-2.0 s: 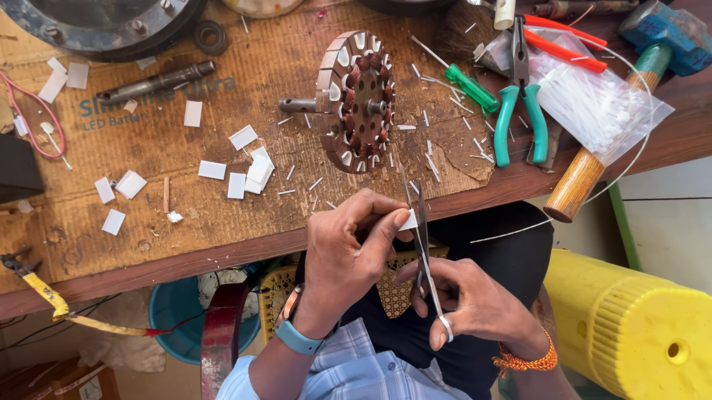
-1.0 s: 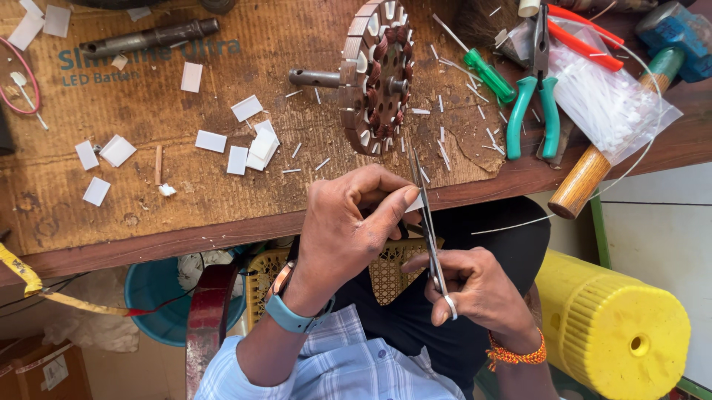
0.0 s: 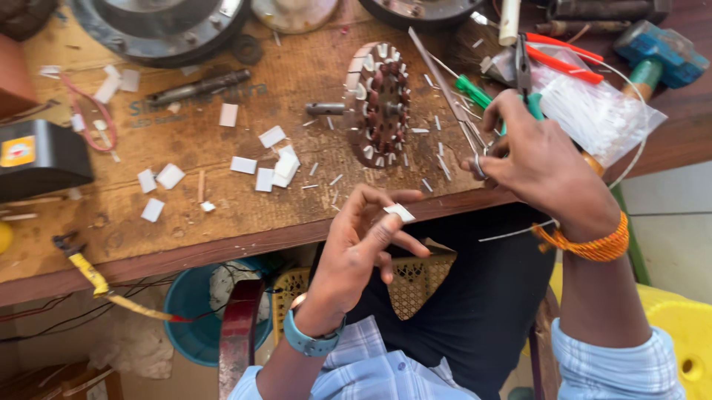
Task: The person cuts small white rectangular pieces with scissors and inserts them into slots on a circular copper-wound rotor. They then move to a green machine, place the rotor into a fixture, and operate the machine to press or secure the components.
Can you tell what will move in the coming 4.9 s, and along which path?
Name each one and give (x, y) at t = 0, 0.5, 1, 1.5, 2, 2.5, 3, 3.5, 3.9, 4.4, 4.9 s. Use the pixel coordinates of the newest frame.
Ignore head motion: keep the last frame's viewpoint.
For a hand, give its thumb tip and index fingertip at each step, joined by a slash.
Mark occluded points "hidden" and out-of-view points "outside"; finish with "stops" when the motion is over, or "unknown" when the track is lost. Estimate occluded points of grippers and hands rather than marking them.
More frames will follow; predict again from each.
metal scissors: (458, 113) (443, 117) stops
small white rectangular piece: (399, 213) (412, 229) (425, 236) (417, 265) (398, 273) (397, 169) (361, 125) (371, 120) (378, 116) (388, 112) hidden
left hand: (392, 217)/(393, 212) (407, 232)/(406, 231) (425, 255)/(419, 226) (413, 296)/(414, 275) (401, 278)/(390, 280) (386, 171)/(335, 119) (367, 153)/(349, 107) (380, 149)/(357, 89) (385, 152)/(359, 94) (388, 155)/(365, 98) (401, 125)/(363, 105)
right hand: (472, 162)/(489, 131) (423, 224)/(413, 207) (435, 233)/(432, 226) (423, 262)/(423, 259) (394, 290)/(409, 271) (406, 177)/(412, 173) (366, 131)/(369, 121) (376, 112)/(383, 105) (387, 142)/(385, 112) (392, 117)/(386, 106) (433, 165)/(443, 161)

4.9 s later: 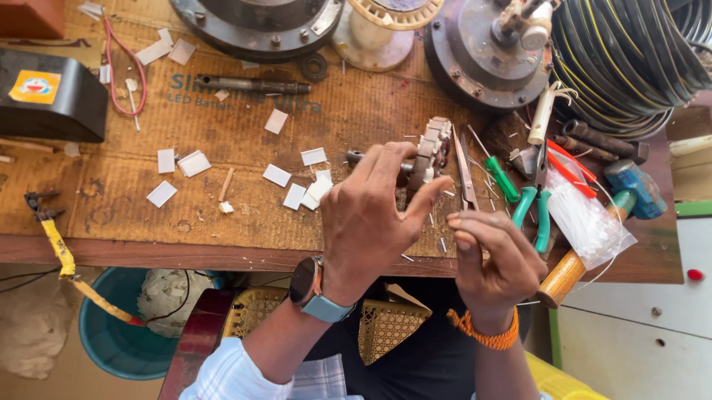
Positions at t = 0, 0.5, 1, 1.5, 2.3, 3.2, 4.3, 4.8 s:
copper-wound rotor with shaft: (427, 167) (420, 179) (418, 176) (414, 174) (413, 176) (416, 169) stops
left hand: (444, 180)/(415, 152) (407, 196)/(392, 160) (413, 233)/(383, 165) (396, 219)/(387, 176) (397, 225)/(391, 157) (406, 220)/(398, 143) (412, 220)/(396, 155) (391, 169)/(395, 159)
right hand: (457, 222)/(463, 220) (466, 233)/(464, 230) (423, 229)/(425, 214) (417, 192)/(424, 171) (411, 171)/(422, 157) (416, 162)/(426, 158) (427, 216)/(419, 173) (411, 215)/(421, 162)

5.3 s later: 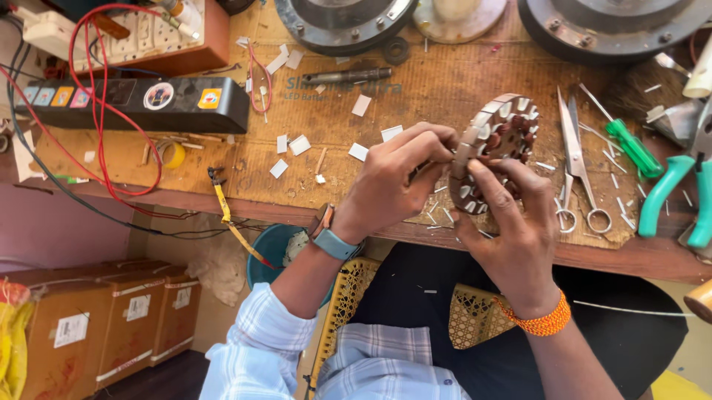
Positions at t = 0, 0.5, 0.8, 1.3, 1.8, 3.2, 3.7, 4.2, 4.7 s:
copper-wound rotor with shaft: (494, 153) (495, 143) (497, 137) (498, 137) (492, 145) (485, 159) (517, 141) (499, 142) (494, 145)
small white rectangular piece: hidden hidden hidden hidden hidden hidden (351, 122) (328, 140) (307, 156)
left hand: (445, 165)/(444, 156) (449, 142)/(450, 133) (446, 135)/(450, 126) (456, 136)/(462, 126) (445, 146)/(439, 135) (450, 159)/(450, 143) (348, 127)/(337, 128) (342, 170)/(337, 150) (508, 205)/(464, 134)
right hand: (460, 209)/(475, 164) (446, 209)/(482, 150) (455, 196)/(484, 146) (451, 201)/(486, 146) (450, 205)/(486, 150) (450, 188)/(478, 106) (477, 183)/(540, 81) (458, 195)/(521, 80) (478, 179)/(520, 115)

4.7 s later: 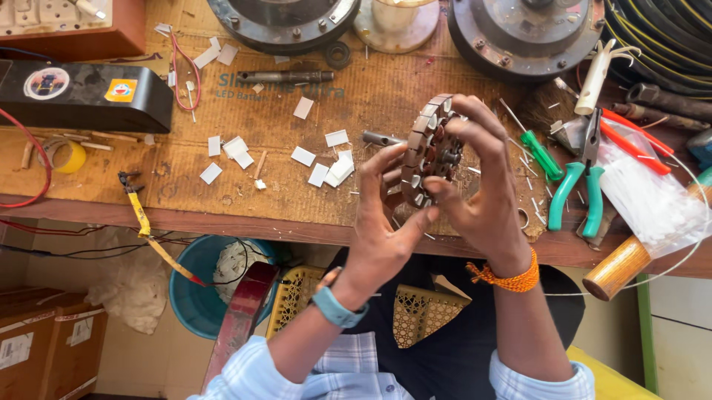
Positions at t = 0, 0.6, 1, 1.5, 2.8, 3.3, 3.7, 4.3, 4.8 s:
copper-wound rotor with shaft: (432, 151) (432, 160) (431, 157) (434, 159) (432, 161) (424, 171) (421, 169) (423, 167) (425, 176)
left hand: (444, 207)/(404, 140) (417, 211)/(401, 132) (419, 210)/(406, 132) (423, 212)/(413, 128) (401, 172)/(401, 157) (392, 192)/(384, 182) (269, 138)/(262, 134) (301, 157)/(304, 143) (292, 169)/(293, 151)
right hand: (418, 183)/(454, 124) (426, 159)/(431, 145) (433, 152)/(438, 149) (450, 214)/(432, 157) (392, 214)/(439, 110) (391, 214)/(429, 128) (387, 213)/(422, 128) (388, 227)/(433, 111) (502, 221)/(527, 208)

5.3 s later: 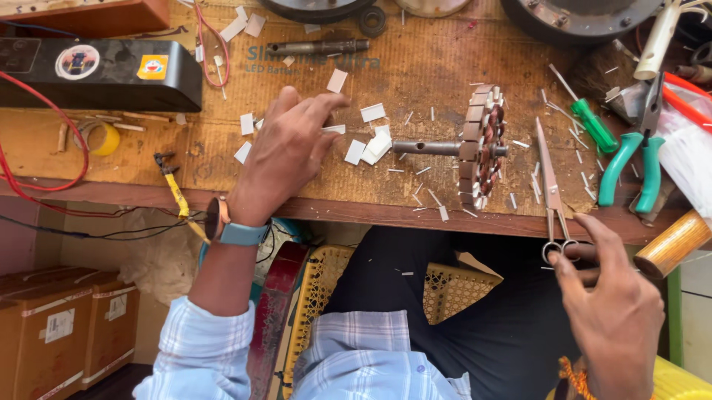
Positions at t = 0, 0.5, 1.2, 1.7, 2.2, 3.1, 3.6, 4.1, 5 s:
metal scissors: (552, 193) (640, 276) (511, 310) (519, 298) (529, 307) (612, 229) (550, 145) (543, 147) (543, 147)
small white rectangular piece: (334, 130) (488, 272) (520, 269) (520, 266) (526, 274) (520, 259) (482, 285) (502, 265) hidden
left hand: (339, 137)/(344, 100) (484, 274)/(502, 254) (518, 264)/(520, 258) (519, 260)/(518, 261) (523, 268)/(524, 266) (514, 256)/(515, 255) (462, 283)/(475, 278) (502, 264)/(498, 262) (457, 298)/(451, 294)
right hand: (556, 259)/(587, 216) (538, 306)/(539, 281) (491, 396)/(470, 335) (502, 388)/(478, 332) (517, 391)/(480, 310) (554, 310)/(561, 261) (552, 191)/(562, 172) (499, 272)/(503, 251) (463, 278)/(469, 271)

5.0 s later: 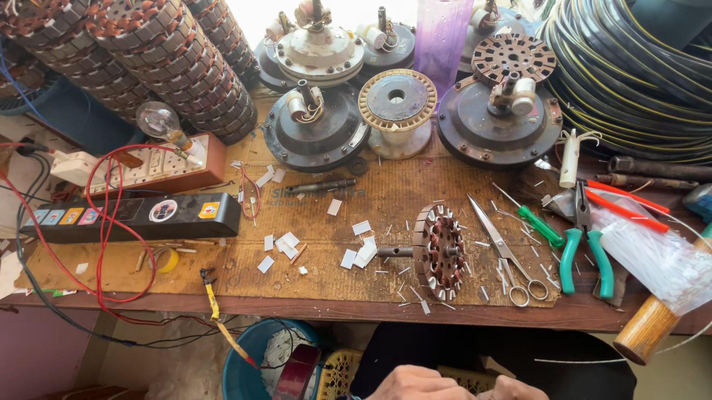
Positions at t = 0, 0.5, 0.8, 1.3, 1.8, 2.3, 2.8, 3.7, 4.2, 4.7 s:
copper-wound rotor with shaft: (438, 252) (438, 252) (438, 252) (438, 252) (441, 255) (440, 258) (444, 256) (454, 259) stops
small white rectangular piece: hidden hidden hidden (524, 367) (442, 251) (439, 256) (439, 255) (453, 258) hidden hidden
left hand: outside (452, 396)/(457, 392) outside (470, 325)/(439, 282) (439, 286)/(428, 228) (437, 291)/(422, 236) (443, 296)/(424, 238) (447, 299)/(427, 241) (443, 302)/(427, 243) (341, 216)/(340, 195)
right hand: (480, 389)/(485, 380) outside/(478, 388) outside (533, 380)/(535, 387) (449, 253)/(454, 252) (444, 261)/(448, 257) (442, 260)/(446, 258) (462, 266)/(471, 249) (449, 263)/(455, 253) (517, 270)/(521, 264)

